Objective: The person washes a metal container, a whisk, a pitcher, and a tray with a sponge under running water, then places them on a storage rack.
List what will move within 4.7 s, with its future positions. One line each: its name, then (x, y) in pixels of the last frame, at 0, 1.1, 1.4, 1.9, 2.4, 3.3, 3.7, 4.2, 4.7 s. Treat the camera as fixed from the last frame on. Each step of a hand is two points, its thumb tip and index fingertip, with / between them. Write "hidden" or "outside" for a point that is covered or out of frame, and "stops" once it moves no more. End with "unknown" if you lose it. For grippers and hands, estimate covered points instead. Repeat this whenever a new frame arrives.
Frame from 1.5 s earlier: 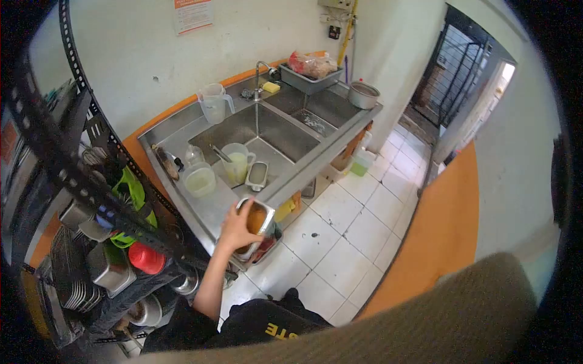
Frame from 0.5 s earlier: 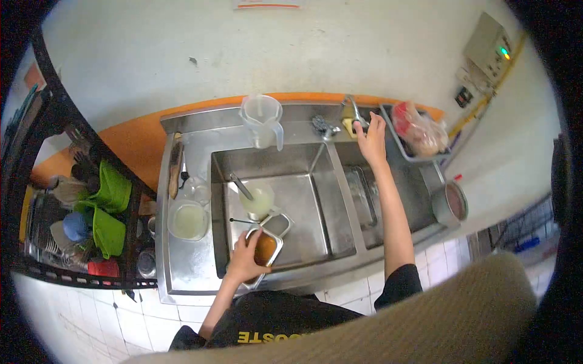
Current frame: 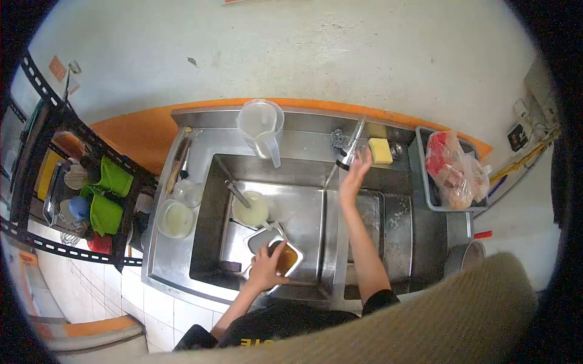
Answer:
small steel container with orange sauce residue: (285, 259) (299, 251) (289, 259) stops
chrome flexible faucet: (346, 158) (349, 159) (349, 159) (349, 159) (349, 159) (318, 124) (333, 111) (324, 116) (338, 154)
left hand: (286, 280)/(284, 242) (306, 263)/(304, 240) (297, 258)/(299, 242) (300, 248)/(295, 233) (318, 218)/(308, 210) (262, 263)/(258, 253) (224, 288)/(218, 280) (225, 293)/(219, 287) (224, 294)/(220, 289)
right hand: (351, 159)/(363, 149) (349, 177)/(358, 161) (299, 211)/(306, 194) (301, 228)/(306, 223) (301, 229)/(300, 212) (312, 117)/(317, 112) (325, 108)/(334, 103) (316, 110)/(320, 111) (334, 145)/(332, 144)

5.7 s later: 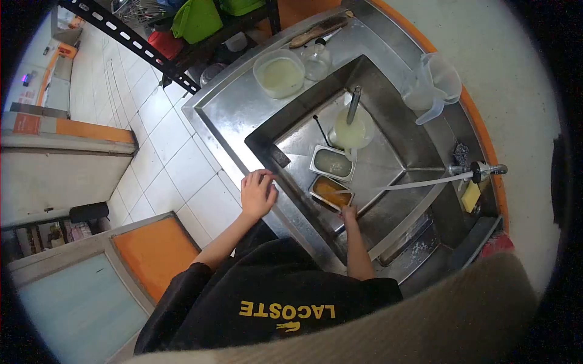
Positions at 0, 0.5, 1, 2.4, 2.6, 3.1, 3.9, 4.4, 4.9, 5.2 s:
small steel container with orange sauce residue: (332, 193) (335, 195) (359, 187) (347, 195) stops
small steel container: (332, 164) (332, 164) (332, 164) (332, 166) (327, 164) (313, 186) (317, 183) stops
yellow sponge: (471, 197) (471, 197) (471, 197) (471, 197) (471, 197) (471, 197) (471, 197) (463, 198) (454, 200) (394, 187)
left hand: (272, 188)/(273, 179) (272, 188)/(274, 179) (271, 189)/(272, 180) (289, 187)/(289, 182) (289, 185)/(292, 178) (295, 140)/(298, 134) (303, 159)/(305, 158) (300, 100)/(307, 97) (278, 90)/(261, 62) (281, 98)/(253, 64)
right hand: (342, 205)/(345, 204) (351, 198)/(355, 191) (370, 163)/(381, 157) (330, 177)/(331, 177) (329, 171)/(330, 172) (324, 174)/(323, 178) (351, 187)/(352, 183) (478, 193)/(483, 189) (448, 203)/(452, 203) (406, 187)/(402, 178)

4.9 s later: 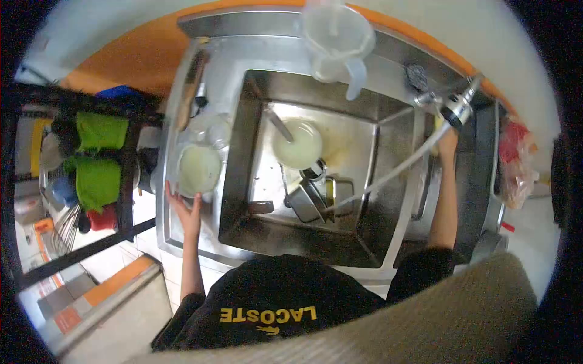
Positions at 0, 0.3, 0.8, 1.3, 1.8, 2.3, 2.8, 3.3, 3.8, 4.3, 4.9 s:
yellow sponge: (441, 123) (369, 185) (196, 164) (268, 166) (276, 201) (283, 205) (319, 214) (355, 219) (379, 184) (379, 177) (376, 183)
black long-handled spoon: (284, 182) (284, 182) (284, 182) (284, 182) (284, 182) (268, 191) (329, 199) (364, 200) (334, 199) (341, 214) (326, 177)
left hand: (200, 194)/(168, 183) (210, 196)/(165, 186) (209, 191)/(172, 179) (211, 189)/(169, 181) (217, 215)/(195, 204) (256, 230)/(252, 218) (314, 224)/(320, 203) (362, 198)/(371, 201) (357, 174)/(360, 181) (368, 173)/(368, 170) (372, 187)/(369, 169)
right hand: (438, 131)/(441, 128) (381, 182)/(373, 170) (181, 178)/(183, 172) (271, 162)/(260, 156) (278, 208)/(276, 194) (271, 213)/(274, 209) (320, 217)/(322, 208) (360, 224)/(360, 212) (378, 180)/(387, 168) (371, 175)/(377, 168) (374, 180)/(373, 163)

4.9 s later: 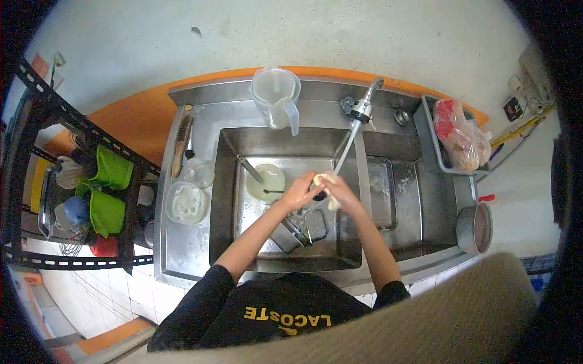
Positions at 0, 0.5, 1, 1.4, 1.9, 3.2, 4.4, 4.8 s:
yellow sponge: (324, 185) (323, 177) (326, 185) (378, 245) hidden (374, 253) (318, 179) (279, 200)
black long-handled spoon: (287, 192) (298, 201) (307, 209) (332, 188) (281, 206) hidden hidden hidden
steel whisk: (251, 170) (251, 170) (251, 170) (251, 170) hidden (253, 172) (298, 198) (295, 192)
left hand: (321, 187)/(317, 176) (330, 199)/(327, 189) (323, 189)/(329, 186) (334, 187)/(337, 185) (285, 198)/(298, 190) (236, 182)/(239, 176) (300, 210)/(296, 199) (284, 214)/(282, 203)
right hand: (321, 182)/(319, 171) (324, 162)/(322, 161) (326, 188)/(330, 175) (367, 258)/(376, 243) (364, 266)/(373, 254) (364, 266)/(372, 250) (306, 193)/(315, 181) (284, 185)/(290, 185)

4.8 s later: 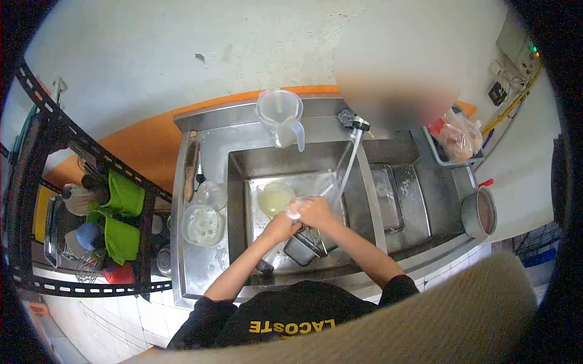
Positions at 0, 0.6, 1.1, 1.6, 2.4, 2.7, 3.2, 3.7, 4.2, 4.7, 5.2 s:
yellow sponge: (296, 211) (324, 189) (322, 204) (363, 232) (387, 272) stops
steel whisk: (305, 206) (308, 228) (310, 231) (325, 221) (326, 214) (325, 208) (325, 188) (60, 216) (67, 219) (78, 206) (77, 205)
left hand: (302, 224)/(298, 215) (310, 222)/(313, 231) (310, 223)/(318, 234) (326, 219)/(329, 225) (336, 219)/(326, 203) (331, 215)/(321, 198) (322, 205)/(311, 185) (76, 210)/(68, 205) (79, 211)/(64, 223) (86, 215)/(66, 224) (110, 228)/(87, 229)
right hand: (299, 197)/(303, 197) (318, 192)/(324, 186) (322, 198)/(328, 198) (355, 232)/(365, 225) (331, 181)/(335, 181) (332, 174)/(332, 174) (353, 149)/(345, 156) (353, 191)/(348, 192) (342, 204)/(337, 205) (295, 222)/(302, 212) (272, 196)/(279, 196)

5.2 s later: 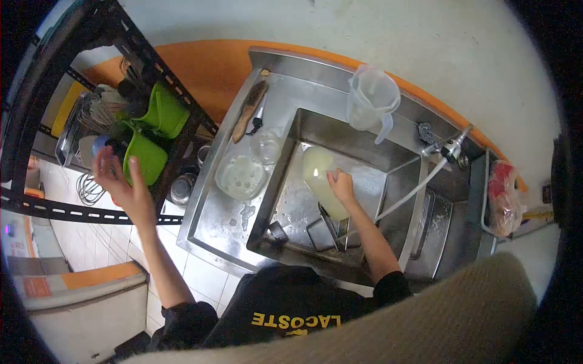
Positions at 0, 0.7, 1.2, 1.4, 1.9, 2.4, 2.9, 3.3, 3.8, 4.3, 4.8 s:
yellow sponge: (394, 301) (394, 301) (394, 301) (394, 301) (394, 301) (394, 289) (379, 210) (406, 199) (383, 198) (357, 228) hidden
clear plastic pitcher: (321, 172) (322, 164) (376, 221) (377, 245) (382, 223) (379, 211) (381, 218) (364, 211) (381, 222) (367, 217) (367, 221)
left hand: (135, 158)/(104, 151) (260, 218)/(239, 200) (308, 225)/(310, 221) (333, 216)/(332, 219) (375, 217)/(370, 226) (364, 218)/(361, 194) (357, 223)/(365, 195) (355, 221)/(355, 209) (366, 229)/(369, 212) (357, 225)/(354, 201) (352, 228)/(350, 202)
right hand: (327, 174)/(333, 177) (312, 146)/(315, 143) (388, 198)/(392, 207) (389, 222)/(393, 233) (384, 256)/(388, 251) (384, 292)/(403, 281) (366, 218)/(368, 206) (414, 202)/(404, 191) (380, 195)/(383, 190) (354, 231)/(355, 224) (338, 219)/(338, 207)

